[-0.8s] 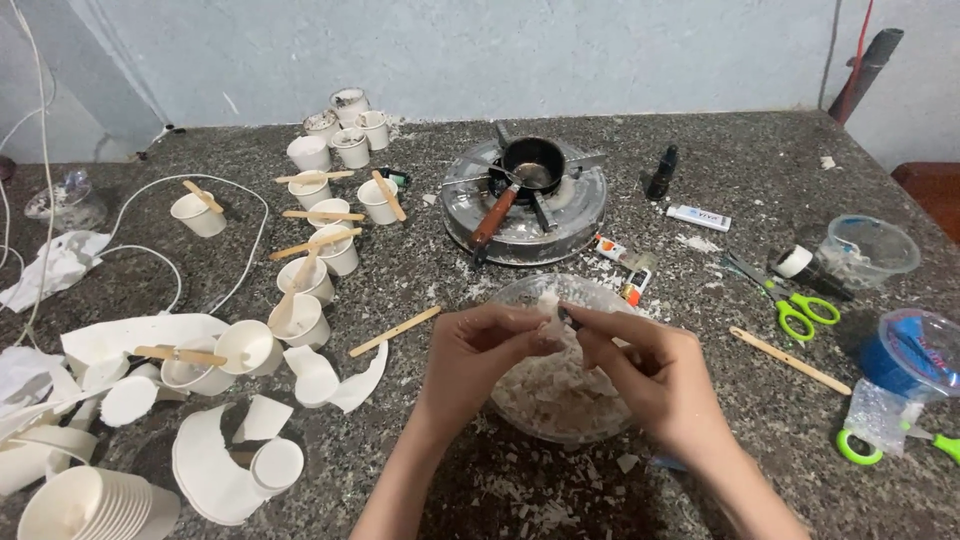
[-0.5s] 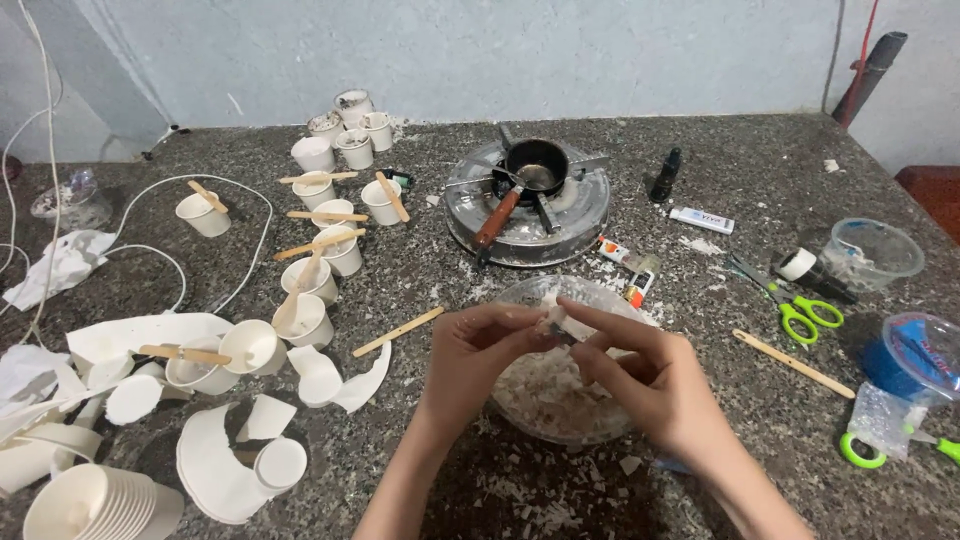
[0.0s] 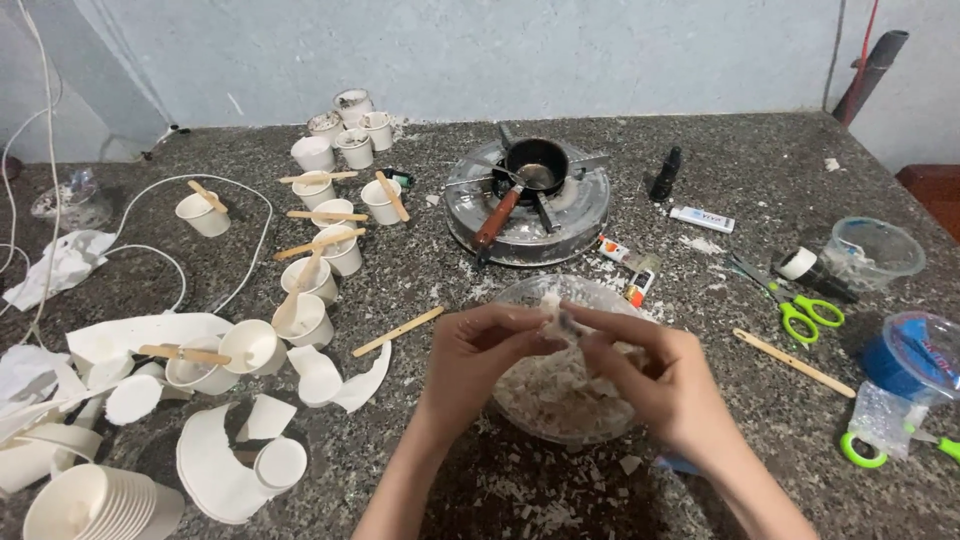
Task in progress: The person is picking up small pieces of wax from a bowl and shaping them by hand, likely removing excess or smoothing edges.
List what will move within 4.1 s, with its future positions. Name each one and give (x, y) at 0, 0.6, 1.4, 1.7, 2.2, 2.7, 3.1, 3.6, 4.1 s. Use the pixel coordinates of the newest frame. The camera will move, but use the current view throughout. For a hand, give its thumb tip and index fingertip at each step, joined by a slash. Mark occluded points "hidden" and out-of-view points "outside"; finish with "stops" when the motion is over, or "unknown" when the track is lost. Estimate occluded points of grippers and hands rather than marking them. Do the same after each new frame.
small metal blade: (567, 322) (569, 316) (572, 321) (568, 339) (567, 345) (568, 343) (570, 322) (568, 328) (564, 346)

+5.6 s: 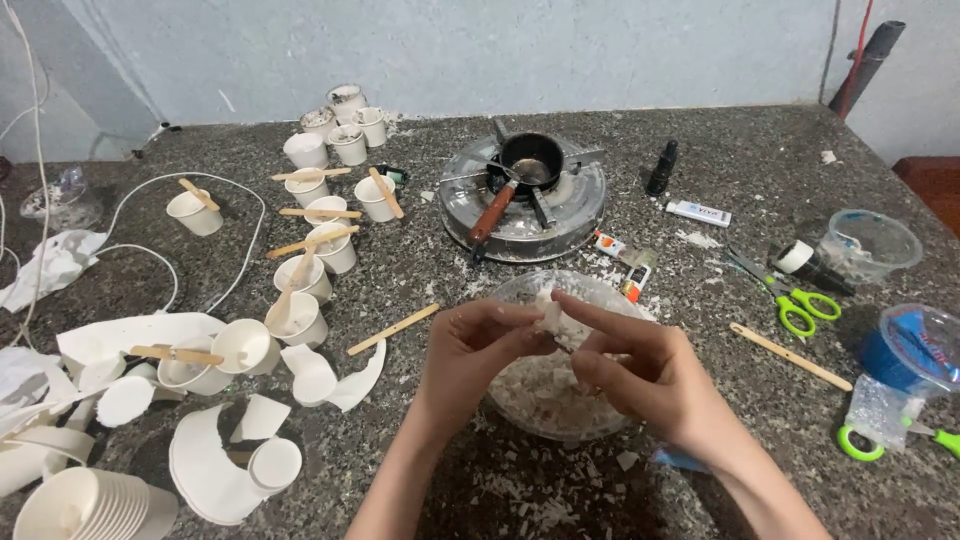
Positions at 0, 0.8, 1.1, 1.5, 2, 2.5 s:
small metal blade: (561, 345) (562, 343) (564, 336) (567, 323) (565, 334) (563, 342)
right hand: (574, 359)/(547, 297) (576, 356)/(551, 306) (580, 350)/(554, 311) (585, 340)/(560, 313) (585, 348)/(555, 292) (576, 356)/(551, 293)

